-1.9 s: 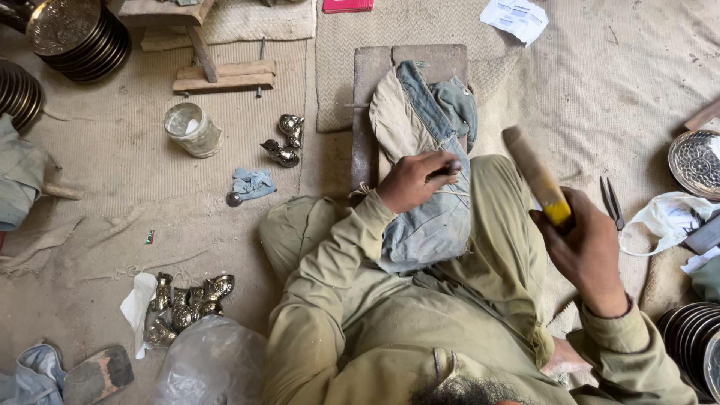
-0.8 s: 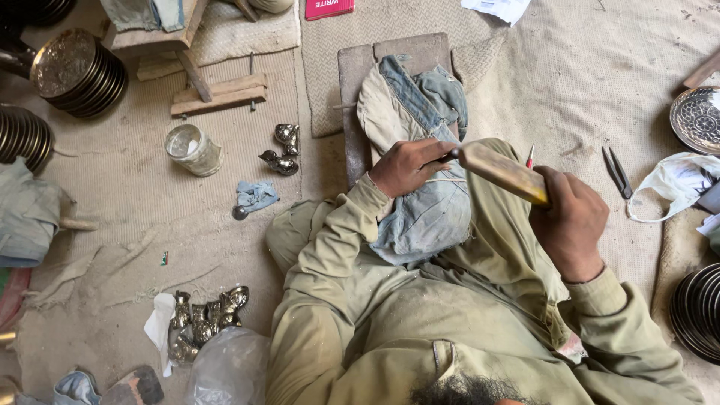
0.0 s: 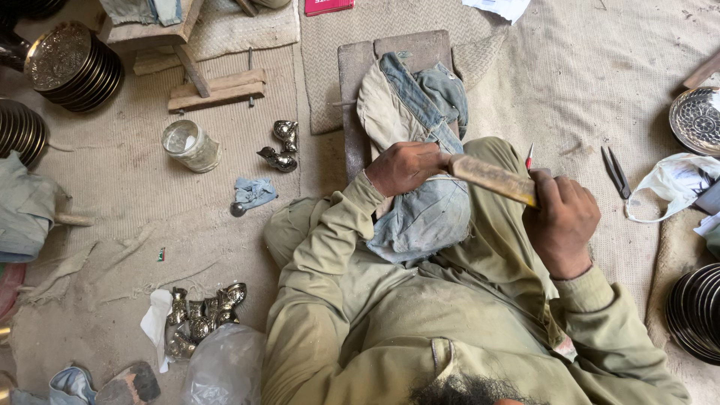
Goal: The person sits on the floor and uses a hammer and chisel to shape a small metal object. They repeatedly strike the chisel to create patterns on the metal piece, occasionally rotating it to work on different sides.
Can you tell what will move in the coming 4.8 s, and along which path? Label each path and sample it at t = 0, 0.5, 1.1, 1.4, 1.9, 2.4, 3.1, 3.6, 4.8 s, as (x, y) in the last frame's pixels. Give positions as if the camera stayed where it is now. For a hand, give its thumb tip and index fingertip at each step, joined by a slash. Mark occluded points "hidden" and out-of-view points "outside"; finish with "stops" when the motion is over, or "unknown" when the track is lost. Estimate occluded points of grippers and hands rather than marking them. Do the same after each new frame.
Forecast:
wooden mallet with yellow handle: (511, 186) (537, 210) (534, 181) (523, 183) (505, 199) (506, 197) (521, 169) (506, 121) (496, 128)
small steel chisel: (441, 164) (443, 173) (415, 163) (417, 166) (414, 176) (434, 180) (436, 150) (444, 152) (443, 150)
left hand: (446, 169)/(456, 155) (440, 176)/(455, 166) (433, 167)/(427, 155) (436, 171)/(430, 156) (430, 178)/(438, 167) (429, 176)/(437, 168) (443, 169)/(446, 141) (447, 170)/(454, 144) (447, 171)/(455, 144)
right hand: (540, 190)/(537, 177) (538, 194)/(546, 183) (544, 196)/(547, 179) (535, 194)/(536, 173) (510, 191)/(522, 179) (532, 196)/(529, 187) (516, 194)/(526, 168) (522, 142)/(506, 112) (510, 140)/(504, 114)

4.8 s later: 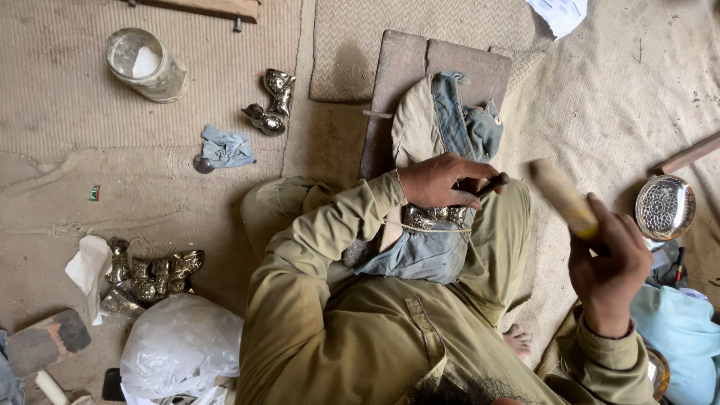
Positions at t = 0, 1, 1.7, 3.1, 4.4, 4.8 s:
wooden mallet with yellow handle: (568, 205) (571, 200) (553, 208) (553, 212) (571, 219) (552, 227)
small steel chisel: (489, 187) (488, 189) (484, 190) (478, 188) (467, 182) (466, 184)
left hand: (483, 212)/(507, 188) (480, 214)/(503, 191) (476, 214)/(501, 190) (469, 207)/(490, 181) (467, 200)/(479, 176) (469, 201)/(477, 179)
right hand: (575, 223)/(590, 201) (573, 228)/(590, 199) (558, 226)/(578, 201) (573, 232)/(582, 209) (577, 241)/(589, 213) (574, 246)/(578, 225)

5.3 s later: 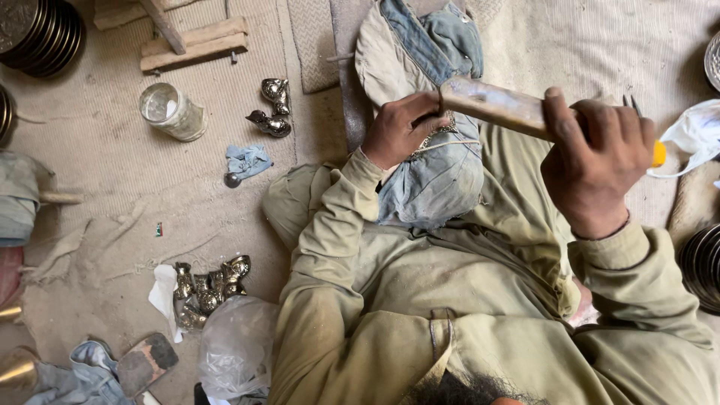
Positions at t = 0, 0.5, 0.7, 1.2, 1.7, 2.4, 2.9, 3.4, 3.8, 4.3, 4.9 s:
wooden mallet with yellow handle: (540, 118) (548, 131) (574, 132) (565, 135) (547, 113) hidden hidden hidden hidden hidden hidden
small steel chisel: (428, 115) (426, 120) (435, 114) (437, 120) (395, 134) (371, 170) (371, 169) (389, 171) (386, 172) (387, 155) (366, 206)
engraved brass cat figurine: (431, 137) (431, 137) (431, 137) (431, 137) (431, 137) (418, 143) (418, 150) (422, 151) (428, 149) (442, 153) (415, 184)
left hand: (449, 119)/(446, 96) (449, 123)/(447, 106) (448, 121)/(444, 106) (446, 124)/(444, 109) (423, 122)/(418, 110) (385, 154)/(379, 152) (383, 158)/(378, 149) (393, 156)/(396, 149) (392, 156)/(392, 146) (387, 155)/(389, 150) (381, 199)/(371, 194)
right hand: (573, 122)/(557, 92) (571, 137)/(567, 103) (586, 136)/(589, 87) (585, 141)/(589, 101) (569, 120)/(564, 97) (473, 136)/(472, 111) (431, 162)/(434, 138) (447, 154)/(444, 162) (452, 164)/(455, 123) (466, 144)/(459, 126) (436, 198)/(436, 145)

